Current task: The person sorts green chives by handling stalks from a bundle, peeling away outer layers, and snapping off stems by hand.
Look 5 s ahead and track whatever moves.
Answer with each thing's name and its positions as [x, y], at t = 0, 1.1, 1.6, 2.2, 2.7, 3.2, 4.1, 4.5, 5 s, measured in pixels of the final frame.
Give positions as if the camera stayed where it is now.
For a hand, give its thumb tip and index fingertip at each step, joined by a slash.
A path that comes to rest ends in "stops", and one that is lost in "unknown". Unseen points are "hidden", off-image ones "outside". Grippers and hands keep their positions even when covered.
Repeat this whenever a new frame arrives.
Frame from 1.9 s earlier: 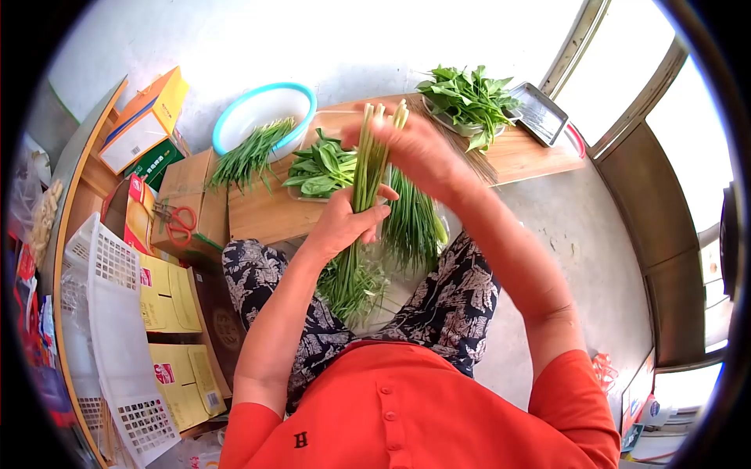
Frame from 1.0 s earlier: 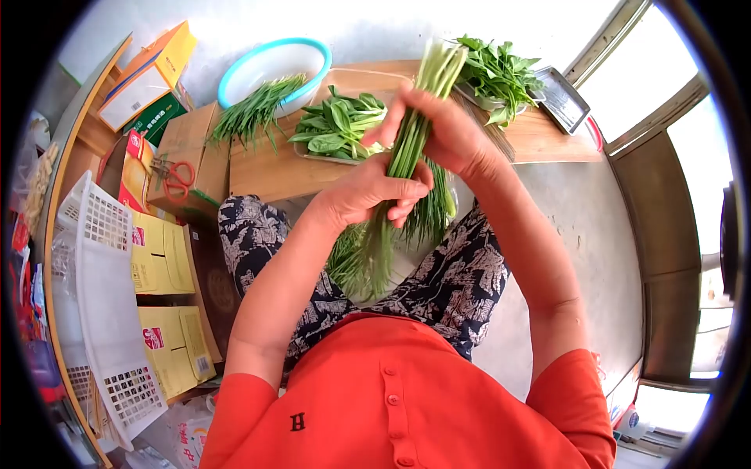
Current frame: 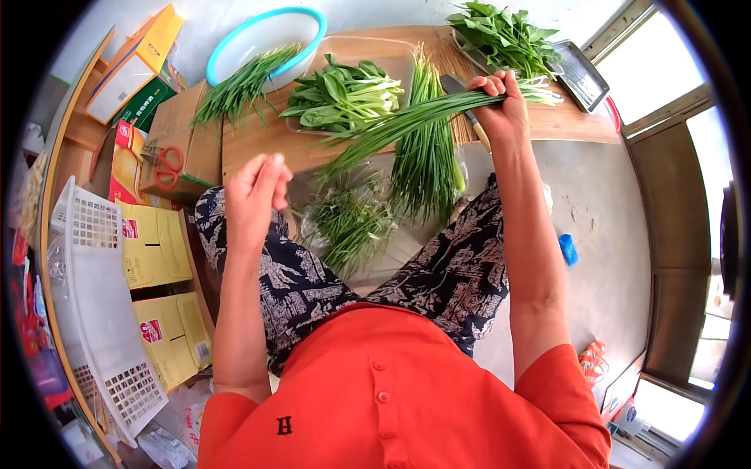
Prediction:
thick bunch of green chives: [428, 114] [411, 130] [404, 143] [396, 147] [394, 149] [416, 145] [406, 154] [410, 150] [441, 129]
left hand: [278, 158]/[287, 178] [269, 135]/[275, 129] [322, 148]/[328, 160] [355, 164]/[361, 173] [360, 160]/[362, 162] [278, 146]/[287, 152] [355, 195]/[358, 209] [354, 192]/[349, 216] [291, 187]/[304, 191]
right hand: [511, 72]/[504, 78] [498, 56]/[490, 70] [491, 51]/[488, 65] [494, 46]/[484, 63] [492, 51]/[480, 66] [516, 48]/[509, 64] [506, 44]/[500, 61] [510, 47]/[503, 63] [532, 57]/[525, 73]

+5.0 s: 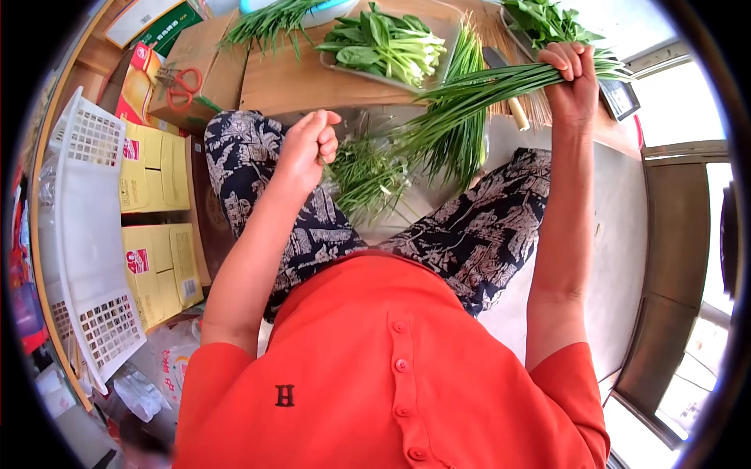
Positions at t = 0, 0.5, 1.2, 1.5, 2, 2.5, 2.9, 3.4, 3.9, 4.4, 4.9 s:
thick bunch of green chives: [493, 86] [495, 89] [487, 82] [488, 77] [473, 74] [489, 79] [488, 74] [481, 79] [505, 90] [485, 87] [465, 81]
left hand: [323, 113]/[336, 119] [337, 96]/[347, 101] [413, 80]/[417, 120] [430, 104]/[425, 127] [355, 81]/[368, 108] [349, 104]/[351, 102] [409, 104]/[427, 135] [366, 106]/[377, 130] [342, 117]/[337, 106] [391, 109]/[402, 133] [342, 105]/[354, 116]
right hand: [593, 46]/[585, 57] [598, 54]/[593, 64] [583, 35]/[575, 46] [577, 30]/[567, 39] [568, 35]/[554, 42] [584, 51]/[580, 60] [581, 43]/[575, 51] [566, 48]/[559, 56] [590, 51]/[587, 63] [576, 36]/[574, 49] [551, 34]/[542, 44]

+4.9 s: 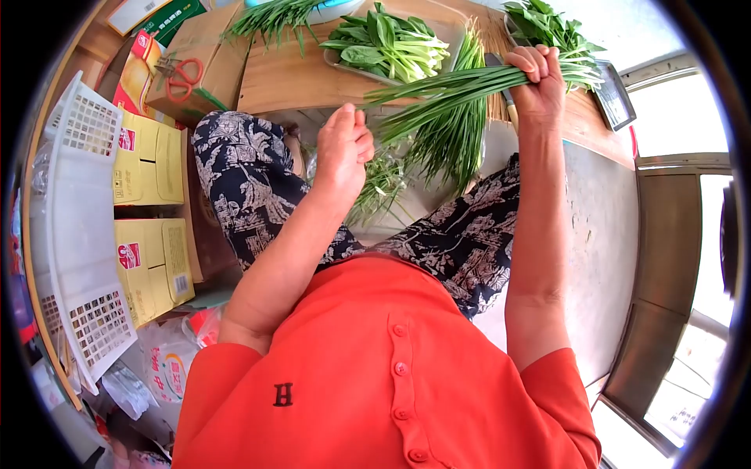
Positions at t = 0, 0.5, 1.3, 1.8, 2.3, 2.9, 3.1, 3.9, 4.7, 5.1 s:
thick bunch of green chives: [472, 87] [482, 62] [469, 64] [500, 95] [434, 56] outside outside hidden hidden hidden
left hand: [349, 104]/[360, 116] [313, 125]/[322, 133] [435, 124]/[445, 133] [365, 146]/[360, 130] [424, 97]/[422, 68] outside outside [368, 70]/[374, 63] [395, 87]/[397, 82] [399, 91]/[401, 87]
right hand: [559, 47]/[550, 56] [577, 47]/[568, 52] [562, 46]/[553, 51] [573, 62]/[562, 68] [442, 30]/[429, 32] [485, 64]/[465, 63] [486, 68]/[469, 67] [499, 78]/[498, 82] [467, 58]/[476, 67] [473, 60]/[474, 69]

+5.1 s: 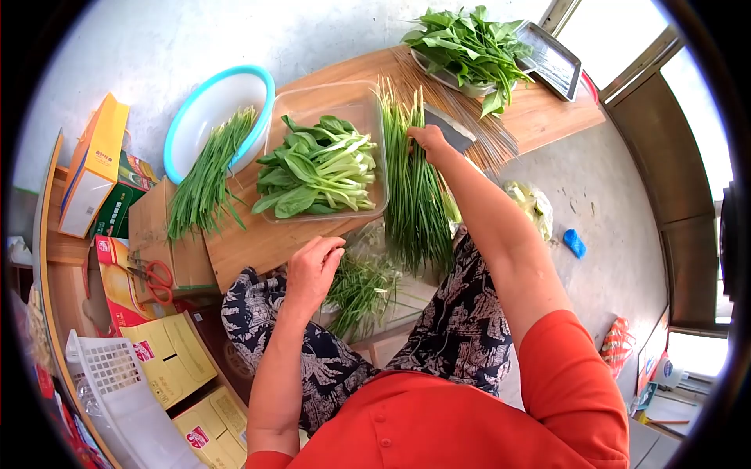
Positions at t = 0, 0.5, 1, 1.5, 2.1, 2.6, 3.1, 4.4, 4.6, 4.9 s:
small handful of green chives: hidden hidden hidden hidden hidden [413, 143] [362, 281] [326, 307] [330, 305] [334, 301]
left hand: [341, 253]/[340, 244] [340, 256]/[339, 247] [341, 260]/[340, 251] [340, 262]/[339, 251] [342, 265]/[339, 254] [339, 259]/[339, 246] [331, 228]/[356, 227] [325, 278]/[326, 275] [327, 278]/[325, 276] [333, 275]/[329, 278]
right hand: [402, 131]/[409, 137] [395, 129]/[406, 130] [384, 127]/[404, 125] [384, 122]/[403, 122] [386, 125]/[404, 126] [405, 101]/[406, 103] [346, 254]/[338, 268] [337, 279]/[340, 277] [340, 283]/[346, 281] [347, 277]/[355, 282]

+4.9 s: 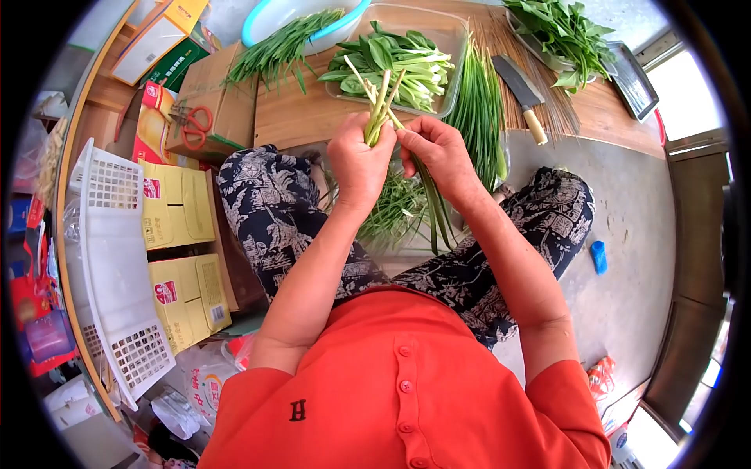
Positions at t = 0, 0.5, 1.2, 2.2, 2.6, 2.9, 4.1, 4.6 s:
small handful of green chives: [378, 152] [323, 133] [354, 165] [364, 163] [375, 166] [373, 166] [325, 139] [360, 162]
left hand: [387, 126]/[382, 129] [333, 97]/[331, 100] [382, 143]/[390, 144] [401, 143]/[396, 145] [406, 129]/[400, 131] [398, 124]/[396, 127] [338, 101]/[332, 107] [391, 123]/[388, 131]
right hand: [400, 131]/[405, 142] [412, 142]/[409, 155] [435, 114]/[421, 113] [429, 103]/[437, 114] [427, 108]/[420, 122] [413, 130]/[406, 138] [409, 144]/[407, 149] [400, 143]/[389, 147]

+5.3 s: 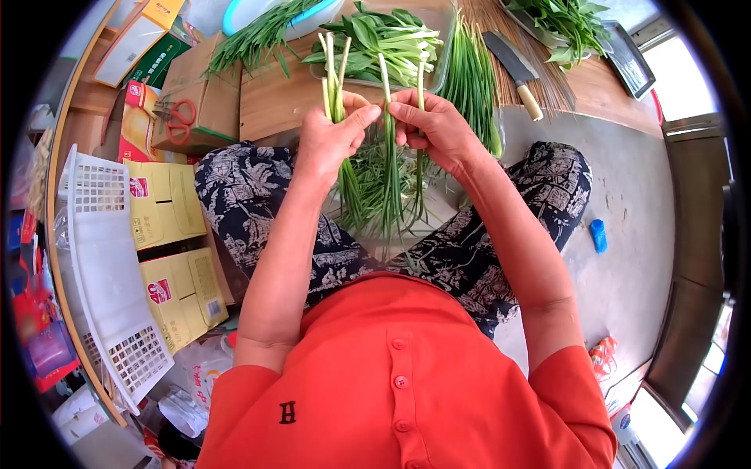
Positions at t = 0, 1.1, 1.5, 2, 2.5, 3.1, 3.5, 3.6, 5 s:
small handful of green chives: [346, 152] [361, 157] [308, 154] [332, 143] [351, 155] [345, 145] [344, 157] [357, 164] [284, 155]
left hand: [375, 106]/[370, 110] [361, 109]/[392, 123] [322, 115]/[335, 121] [360, 102]/[367, 106] [381, 113]/[383, 113] [371, 109]/[372, 116] [377, 123]/[374, 123] [397, 132]/[391, 130] [291, 105]/[302, 109]
right hand: [394, 102]/[388, 109] [402, 85]/[404, 94] [434, 65]/[434, 76] [441, 65]/[428, 74] [388, 127]/[389, 137] [387, 134]/[390, 142] [404, 110]/[395, 120] [404, 111]/[397, 119] [410, 177]/[419, 184]

